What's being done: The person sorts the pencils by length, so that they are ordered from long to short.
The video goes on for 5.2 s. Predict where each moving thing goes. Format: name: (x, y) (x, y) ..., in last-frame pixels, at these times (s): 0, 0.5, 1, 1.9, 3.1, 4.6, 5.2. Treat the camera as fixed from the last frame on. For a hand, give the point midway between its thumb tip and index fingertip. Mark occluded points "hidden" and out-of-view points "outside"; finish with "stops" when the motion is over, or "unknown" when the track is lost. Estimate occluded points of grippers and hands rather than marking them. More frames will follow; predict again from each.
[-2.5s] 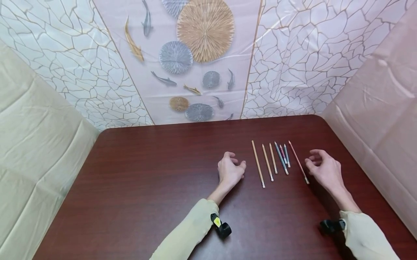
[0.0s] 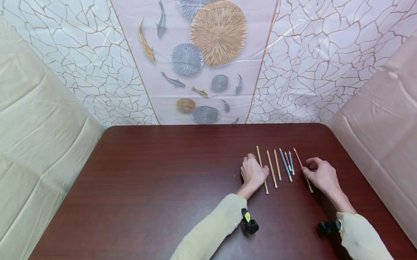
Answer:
long yellow pencil: (263, 170) (263, 170) (263, 170) (263, 170) (262, 169) (259, 171) (253, 169)
left hand: (264, 162) (264, 163) (264, 162) (264, 163) (263, 162) (263, 168) (256, 167)

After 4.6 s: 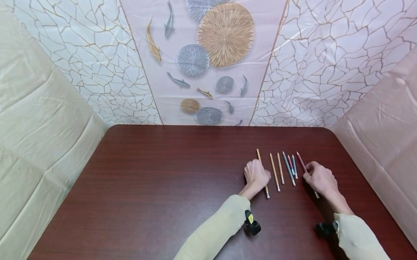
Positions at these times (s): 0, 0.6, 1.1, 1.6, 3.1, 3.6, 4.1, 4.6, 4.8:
long yellow pencil: (263, 173) (256, 172) (244, 171) (240, 171) (213, 172) (208, 173) (203, 173) (198, 173) (198, 174)
long red pencil: (308, 174) (303, 172) (291, 168) (285, 167) (250, 169) (241, 170) (232, 171) (222, 172) (220, 173)
left hand: (267, 171) (260, 169) (249, 168) (244, 167) (216, 169) (211, 170) (206, 170) (202, 170) (202, 171)
right hand: (309, 170) (304, 168) (294, 164) (287, 162) (254, 165) (245, 166) (236, 167) (227, 169) (224, 169)

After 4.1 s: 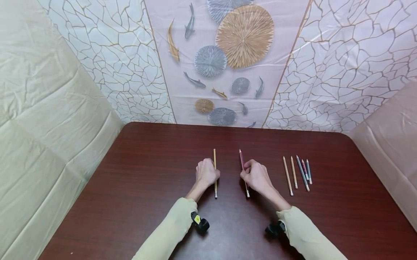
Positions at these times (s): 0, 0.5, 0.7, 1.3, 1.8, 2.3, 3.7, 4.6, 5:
long red pencil: (244, 173) (235, 173) (233, 174) (225, 174) (220, 174) stops
right hand: (249, 169) (240, 170) (237, 170) (229, 170) (224, 170) stops

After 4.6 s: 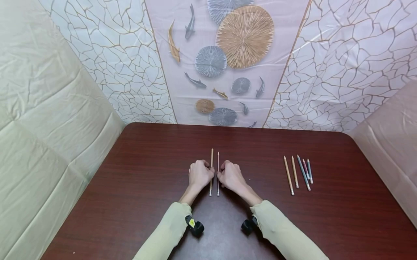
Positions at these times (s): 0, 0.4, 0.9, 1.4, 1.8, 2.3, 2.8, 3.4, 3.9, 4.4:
left hand: (215, 167) (214, 166) (218, 160) (233, 163) (240, 165) (249, 166) (258, 165) (266, 167) (272, 169) (279, 170)
right hand: (224, 171) (225, 171) (232, 170) (243, 168) (250, 167) (255, 167) (270, 163) (297, 164) (302, 166) (304, 168)

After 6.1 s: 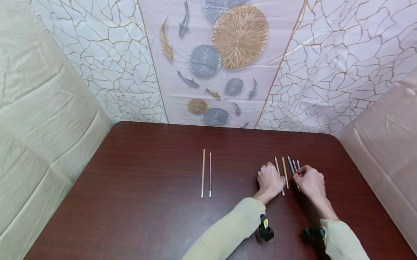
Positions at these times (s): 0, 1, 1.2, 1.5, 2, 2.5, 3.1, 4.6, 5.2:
medium yellow pencil: (280, 176) (280, 176) (280, 176) (279, 176) (279, 175) (279, 175) (273, 173) (252, 169) (243, 170)
medium blue pencil: (294, 173) (293, 174) (292, 173) (292, 173) (291, 174) (291, 174) (291, 173) (278, 171) (268, 173)
short blue pencil: (300, 171) (300, 171) (300, 171) (301, 171) (305, 171) (309, 172) stops
left hand: (281, 172) (282, 172) (282, 172) (283, 174) (283, 177) (282, 177) (276, 173) (255, 169) (247, 169)
right hand: (300, 174) (299, 174) (298, 174) (296, 175) (294, 175) (294, 175) (294, 175) (281, 175) (270, 174)

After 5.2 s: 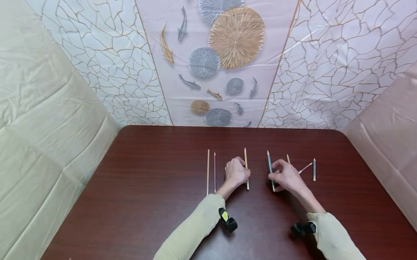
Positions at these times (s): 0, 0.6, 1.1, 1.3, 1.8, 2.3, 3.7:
medium yellow pencil: (246, 168) (240, 169) (234, 169) (232, 170) (228, 171) (226, 173) (225, 177)
medium blue pencil: (271, 170) (262, 171) (253, 170) (250, 171) (245, 172) (241, 172) (235, 176)
left hand: (250, 168) (243, 167) (238, 168) (236, 168) (232, 169) (230, 172) (229, 177)
right hand: (273, 172) (264, 171) (256, 171) (253, 171) (249, 172) (245, 173) (239, 176)

